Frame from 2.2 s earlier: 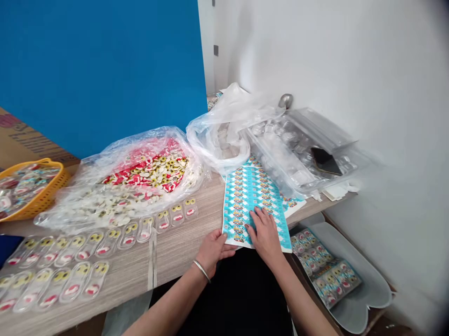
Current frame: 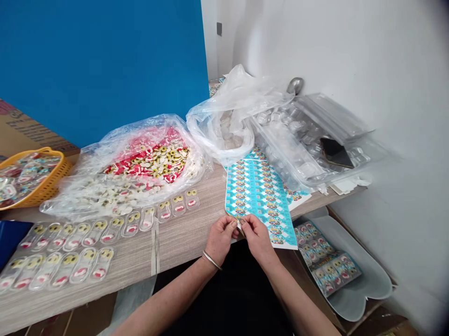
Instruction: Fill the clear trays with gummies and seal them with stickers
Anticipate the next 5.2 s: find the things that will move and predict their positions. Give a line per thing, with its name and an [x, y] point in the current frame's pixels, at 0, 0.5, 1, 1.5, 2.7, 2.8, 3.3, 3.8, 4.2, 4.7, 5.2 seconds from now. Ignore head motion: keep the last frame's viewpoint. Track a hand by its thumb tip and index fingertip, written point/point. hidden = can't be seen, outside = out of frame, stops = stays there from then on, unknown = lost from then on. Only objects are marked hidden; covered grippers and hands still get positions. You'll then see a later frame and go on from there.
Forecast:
clear gummy tray: [192, 198] [192, 198] [192, 198] [192, 198] [192, 198] [192, 198] [198, 226] [183, 251] [169, 275] [165, 257] [187, 248]
blue sticker strip: [239, 227] [245, 226] [244, 223] [144, 221] [195, 231] [194, 229] [196, 224] [179, 248] [165, 272] [160, 254] [182, 245]
left hand: [239, 221]/[238, 228] [236, 238]/[244, 236] [233, 228]/[242, 229] [141, 233]/[142, 232] [187, 231]/[188, 228] [186, 227]/[186, 223] [189, 225]/[189, 225] [172, 263]/[165, 274] [164, 267]/[172, 274] [154, 254]/[164, 261] [178, 245]/[185, 243]
right hand: [241, 220]/[241, 229] [246, 218]/[246, 225] [253, 219]/[251, 213] [194, 199]/[191, 194] [202, 225]/[202, 225] [202, 221]/[202, 221] [204, 219]/[201, 215] [191, 242]/[187, 238] [177, 261]/[173, 253] [170, 248]/[179, 253] [173, 245]/[177, 248]

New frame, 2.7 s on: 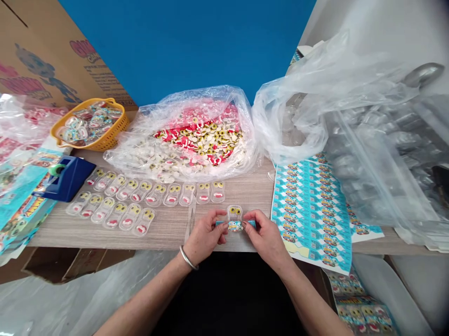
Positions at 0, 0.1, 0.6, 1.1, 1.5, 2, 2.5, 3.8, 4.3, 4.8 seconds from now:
blue sticker sheet: [311, 213] [311, 213] [311, 213] [311, 213] [311, 213] [311, 213] [311, 213] [311, 213] [311, 213] [304, 205]
clear gummy tray: [235, 217] [235, 217] [234, 218] [216, 238] [200, 256] [208, 248] [232, 248] [226, 233] hidden hidden
blue sticker strip: [235, 226] [234, 223] [234, 217] [213, 235] [198, 253] [206, 243] [231, 243] [226, 232] hidden hidden
left hand: [229, 223]/[227, 218] [227, 218]/[225, 213] [227, 215]/[226, 215] [206, 246]/[196, 253] [200, 249]/[203, 256] [204, 243]/[208, 251] [231, 244]/[233, 241] [224, 232]/[226, 231] [100, 136]/[108, 143] [217, 183]/[216, 177]
right hand: [245, 222]/[243, 221] [245, 218]/[244, 217] [244, 215]/[241, 209] [226, 233]/[223, 227] [210, 246]/[207, 237] [219, 242]/[222, 247] [222, 240]/[221, 241] [231, 236]/[228, 230] unknown

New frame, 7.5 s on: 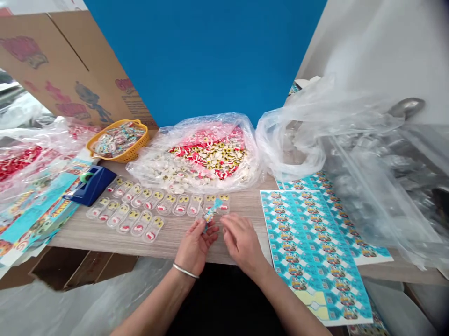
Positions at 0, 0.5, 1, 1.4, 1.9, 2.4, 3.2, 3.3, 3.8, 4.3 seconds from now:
clear gummy tray: [223, 204] [224, 217] [225, 224] [225, 224] [224, 226] [212, 244] [195, 255] [206, 258] [221, 260] [237, 249]
blue sticker strip: [210, 215] [193, 212] [221, 230] [227, 234] [225, 225] [211, 243] [198, 254] [207, 255] [218, 259] [235, 247]
left hand: [209, 221]/[206, 223] [189, 218]/[189, 221] [216, 230]/[215, 237] [221, 233]/[222, 236] [219, 223]/[216, 222] [202, 254]/[192, 257] [195, 255]/[196, 258] [205, 255]/[208, 258] [223, 261]/[222, 256] [223, 242]/[220, 243]
right hand: [229, 228]/[222, 219] [226, 214]/[226, 207] [245, 218]/[241, 212] [235, 232]/[233, 229] [233, 223]/[232, 218] [221, 239]/[218, 236] [212, 251]/[215, 258] [216, 252]/[219, 258] [223, 257]/[226, 255] [242, 243]/[240, 246]

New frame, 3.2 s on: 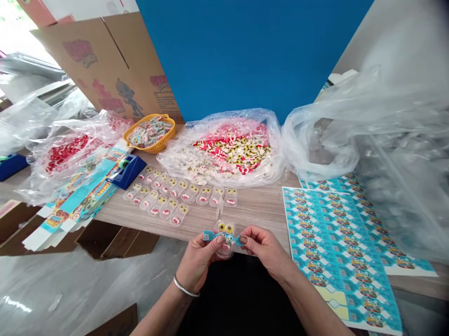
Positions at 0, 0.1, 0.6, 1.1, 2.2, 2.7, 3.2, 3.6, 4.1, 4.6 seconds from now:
blue sticker sheet: [337, 254] [337, 254] [337, 254] [337, 254] [337, 254] [320, 243] [331, 240] [340, 245] [339, 244] [332, 243]
clear gummy tray: [224, 239] [237, 242] [253, 245] [267, 237] hidden hidden hidden hidden hidden hidden
blue sticker strip: [226, 239] [236, 240] [248, 245] [264, 235] hidden hidden hidden hidden hidden hidden
blue sticker strip: hidden hidden hidden hidden hidden hidden hidden hidden [308, 259] [317, 256]
left hand: [224, 238]/[224, 242] [236, 239]/[237, 242] [254, 246]/[250, 243] [253, 229]/[248, 231] [152, 134]/[154, 136] [232, 179]/[229, 176] [304, 277]/[293, 259] [312, 269]/[302, 264] [312, 261]/[310, 260] [288, 253]/[298, 245]
right hand: [239, 238]/[241, 245] [245, 238]/[246, 245] [254, 242]/[253, 242] [272, 232]/[268, 236] unknown

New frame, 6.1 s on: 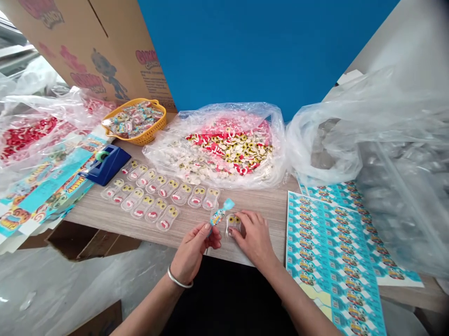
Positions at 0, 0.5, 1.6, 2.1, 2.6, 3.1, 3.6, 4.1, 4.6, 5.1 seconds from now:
clear gummy tray: [233, 225] [236, 228] [228, 236] [199, 261] [227, 263] [258, 275] [267, 242] [263, 258] [245, 238] hidden
blue sticker strip: [218, 217] [239, 243] [228, 233] [196, 259] [225, 255] [249, 260] [257, 241] [260, 252] [245, 234] hidden
left hand: [210, 225]/[217, 234] [236, 244]/[235, 261] [216, 235]/[211, 235] [201, 257]/[201, 261] [225, 259]/[226, 256] [256, 273]/[255, 271] [261, 247]/[250, 234] [256, 249]/[250, 248] [243, 240]/[243, 235] unknown
right hand: [235, 227]/[235, 216] [248, 240]/[243, 236] [237, 232]/[235, 225] [209, 253]/[210, 241] [237, 253]/[240, 261] [249, 263]/[254, 254] [265, 249]/[259, 246] [264, 252]/[254, 245] [242, 240]/[238, 238] unknown

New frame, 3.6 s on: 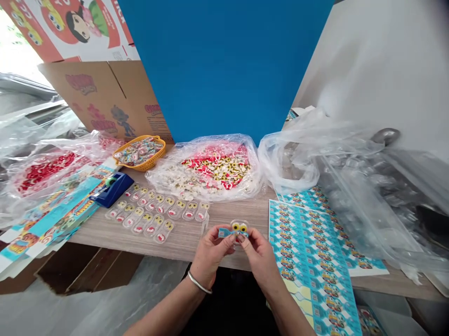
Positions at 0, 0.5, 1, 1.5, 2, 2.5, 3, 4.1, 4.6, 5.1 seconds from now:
clear gummy tray: [239, 231] [236, 242] [225, 232] hidden hidden hidden hidden hidden hidden hidden
clear gummy tray: [202, 212] [202, 212] [202, 212] [202, 212] [210, 216] [218, 220] [232, 224] [246, 223] [259, 223] [262, 222]
clear gummy tray: [190, 211] [190, 211] [190, 211] [190, 211] [201, 216] [213, 220] [224, 221] [234, 219] [247, 216] [247, 216]
clear gummy tray: [177, 209] [177, 209] [177, 209] [177, 209] [181, 208] [185, 208] [188, 213] [213, 222] [228, 223] [228, 223]
left hand: [235, 236]/[230, 231] [232, 238]/[230, 240] [223, 233]/[226, 233] unknown
right hand: [239, 238]/[237, 240] [239, 241]/[234, 239] [224, 236]/[223, 239] unknown

